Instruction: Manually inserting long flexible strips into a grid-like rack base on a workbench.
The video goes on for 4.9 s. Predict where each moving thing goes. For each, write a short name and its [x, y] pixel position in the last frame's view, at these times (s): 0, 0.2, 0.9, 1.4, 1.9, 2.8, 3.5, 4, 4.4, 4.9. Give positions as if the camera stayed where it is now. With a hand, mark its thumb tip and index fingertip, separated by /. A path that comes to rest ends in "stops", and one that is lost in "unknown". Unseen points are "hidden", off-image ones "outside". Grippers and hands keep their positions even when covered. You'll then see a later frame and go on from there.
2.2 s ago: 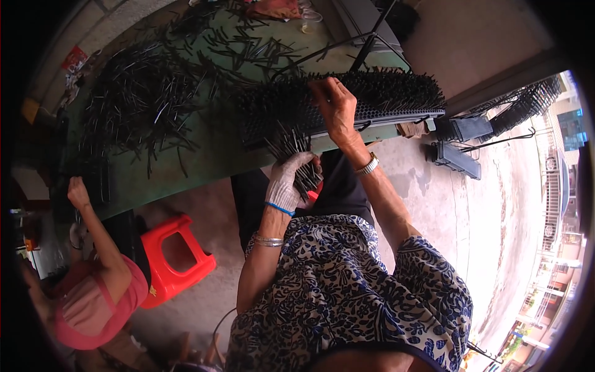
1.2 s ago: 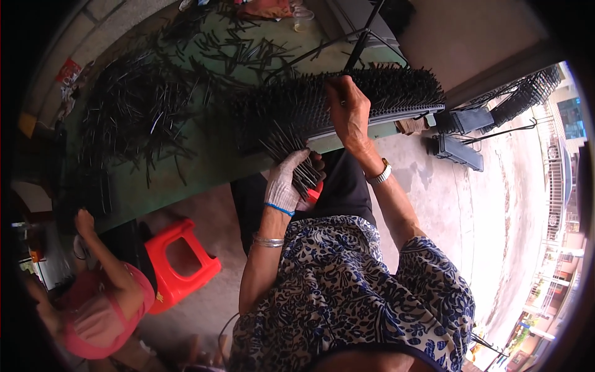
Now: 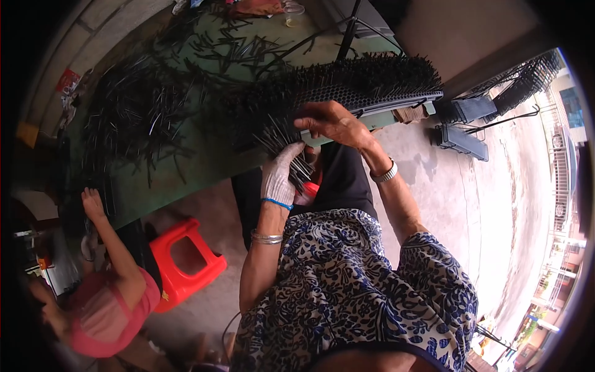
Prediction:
bundle of black strips: [286, 149] [288, 147] [291, 151] [291, 149] [289, 147] [292, 145] [292, 145] [300, 148] [298, 148] [296, 144]
right hand: [302, 116]/[300, 110] [304, 126]/[303, 124] [316, 79]/[316, 77] [308, 85]/[308, 82] [304, 88]/[299, 81] [311, 127]/[306, 126] [337, 79]/[335, 80] [323, 72]/[324, 70] [319, 71]/[320, 70] [309, 87]/[304, 76]

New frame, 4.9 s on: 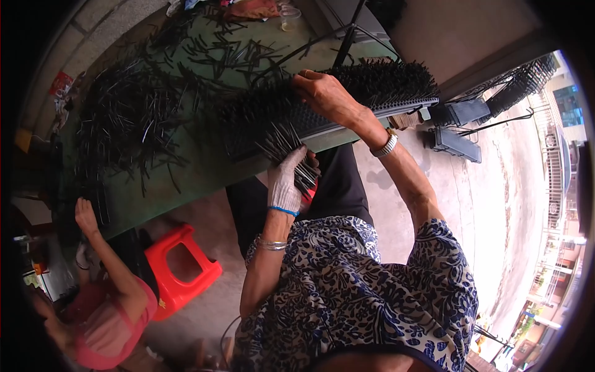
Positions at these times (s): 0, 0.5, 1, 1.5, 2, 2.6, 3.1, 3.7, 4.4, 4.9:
left hand: [301, 147]/[306, 147] [300, 147]/[306, 150] [305, 149]/[311, 150] [312, 157]/[315, 156] [312, 155]/[314, 155] [301, 146]/[308, 143] [303, 147]/[307, 142] [307, 149]/[311, 146] [315, 147]/[317, 143] [311, 145]/[314, 141]
right hand: [303, 95]/[298, 84] [303, 93]/[294, 82] [306, 128]/[303, 130] [314, 124]/[305, 122] [312, 123]/[306, 123] [334, 85]/[329, 82] [323, 85]/[319, 80] [313, 99]/[305, 89] [317, 124]/[314, 124] [324, 120]/[322, 123]

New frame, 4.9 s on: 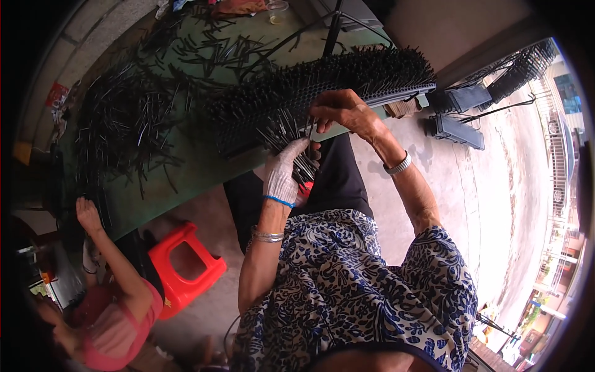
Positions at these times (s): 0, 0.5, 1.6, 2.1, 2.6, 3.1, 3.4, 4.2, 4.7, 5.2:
left hand: [303, 137]/[306, 134] [305, 135]/[305, 132] [302, 135]/[305, 133] [302, 137]/[305, 135] [315, 142]/[319, 140] [314, 142]/[316, 139] [308, 136]/[310, 135] [303, 140]/[304, 142] [312, 145]/[314, 148] [308, 142]/[311, 144]
right hand: [314, 112]/[313, 114] [317, 109]/[315, 110] [310, 82]/[308, 76] [308, 87]/[309, 73] [312, 113]/[309, 113] [322, 92]/[319, 96] [330, 76]/[327, 79] [336, 70]/[332, 71] [328, 66]/[325, 64] [321, 72]/[318, 69]

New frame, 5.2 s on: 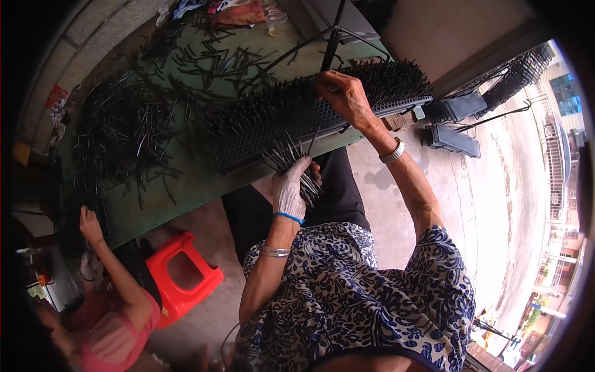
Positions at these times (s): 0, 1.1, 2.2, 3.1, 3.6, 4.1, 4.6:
bundle of black strips: [295, 165] [297, 165] [304, 155] stops
left hand: [305, 157]/[308, 159] [309, 156]/[312, 159] [312, 148]/[318, 148] [311, 147]/[314, 144] [313, 143]/[316, 142] [318, 145]/[320, 144] [318, 147]/[321, 146]
right hand: [318, 87]/[316, 84] [305, 90]/[308, 87] [334, 104]/[335, 107] [322, 103]/[326, 94] [344, 102]/[344, 101] [337, 81]/[337, 76] [324, 85]/[322, 77]

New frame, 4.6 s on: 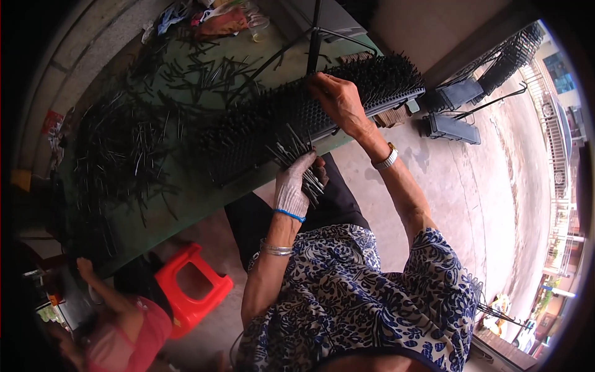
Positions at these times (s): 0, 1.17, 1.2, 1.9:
right hand: [311, 88]/[308, 80] [320, 94]/[322, 89] [317, 97]/[318, 91] [341, 80]/[342, 75]

